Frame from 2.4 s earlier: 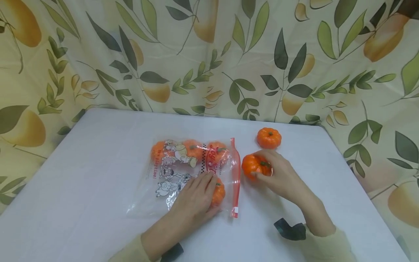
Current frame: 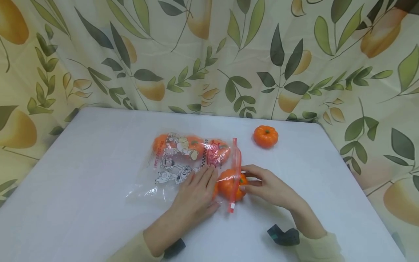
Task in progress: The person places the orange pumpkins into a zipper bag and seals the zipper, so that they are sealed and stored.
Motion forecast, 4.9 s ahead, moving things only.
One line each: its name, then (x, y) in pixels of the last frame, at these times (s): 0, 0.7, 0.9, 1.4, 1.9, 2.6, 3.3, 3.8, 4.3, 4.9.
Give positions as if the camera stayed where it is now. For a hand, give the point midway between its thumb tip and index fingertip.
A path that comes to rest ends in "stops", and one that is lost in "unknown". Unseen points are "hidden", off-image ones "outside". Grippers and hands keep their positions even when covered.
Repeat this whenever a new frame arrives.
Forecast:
small orange pumpkin: (232, 185) (229, 185) (228, 186) (226, 185) (225, 185) (221, 185) (217, 186) stops
small orange pumpkin: (207, 188) (199, 185) (197, 185) (195, 186) (192, 187) (188, 188) (184, 188) stops
left hand: (226, 186) (234, 191) (237, 189) (237, 187) (237, 187) (236, 186) (236, 187) (235, 188) (229, 186) (222, 189)
right hand: (244, 179) (245, 178) (244, 178) (245, 180) (247, 182) (246, 184) (243, 189) (249, 181) (268, 152) (276, 129)

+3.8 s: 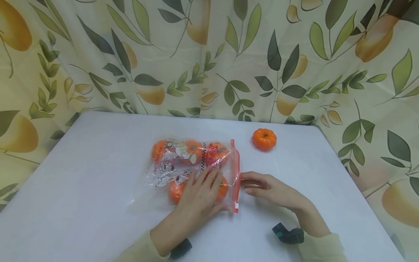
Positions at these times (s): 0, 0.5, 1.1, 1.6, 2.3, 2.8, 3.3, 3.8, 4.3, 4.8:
small orange pumpkin: (264, 139) (264, 139) (264, 139) (263, 139) (263, 139) (264, 139) (263, 136) (263, 141) (258, 155) (251, 173)
left hand: (234, 190) (228, 188) (221, 191) stops
right hand: (248, 183) (266, 154) (274, 131) (270, 136) (267, 135) (267, 136) (268, 133) (267, 139) (261, 155) (254, 172)

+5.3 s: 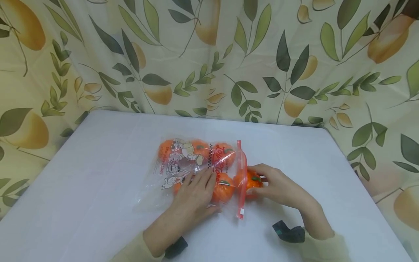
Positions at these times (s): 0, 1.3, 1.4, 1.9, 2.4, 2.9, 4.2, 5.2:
small orange pumpkin: (221, 187) (217, 187) (216, 187) (212, 186) hidden hidden (191, 186) (196, 185)
small orange pumpkin: (249, 183) (249, 184) (248, 185) (241, 184) (237, 187) (233, 186) (224, 187) (226, 184)
small orange pumpkin: (187, 189) (185, 191) (184, 191) (178, 190) (173, 187) (170, 185) (164, 183) (164, 183)
left hand: (226, 191) (232, 188) (233, 188) (233, 188) (236, 191) (236, 190) (237, 189) (246, 202)
right hand: (252, 180) (253, 183) (254, 183) (252, 182) (247, 181) (245, 182) (247, 193) (253, 167)

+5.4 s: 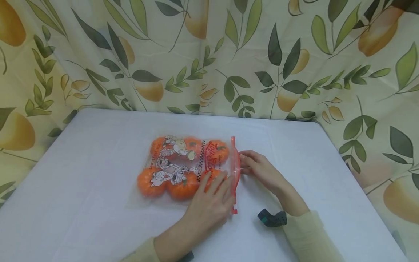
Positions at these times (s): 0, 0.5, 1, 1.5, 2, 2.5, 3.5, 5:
left hand: (239, 204) (237, 203) (240, 213) (244, 201) (241, 209) (241, 212) (240, 209) (238, 207)
right hand: (246, 155) (239, 143) (239, 142) (241, 144) (239, 141) (240, 142) (242, 158) (244, 174)

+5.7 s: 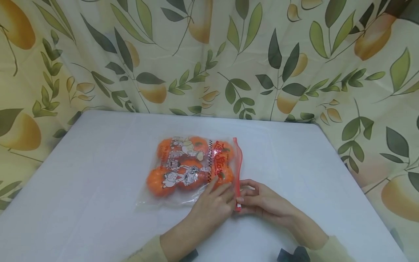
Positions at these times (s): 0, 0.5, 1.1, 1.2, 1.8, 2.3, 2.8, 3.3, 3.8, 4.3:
right hand: (243, 191) (244, 194) (246, 188) (246, 185) (245, 187) (247, 183) (247, 177) (247, 175) (245, 178) (245, 167)

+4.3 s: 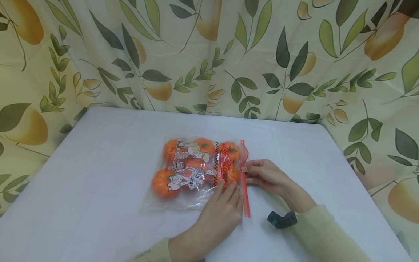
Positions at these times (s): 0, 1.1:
right hand: (249, 167) (249, 149)

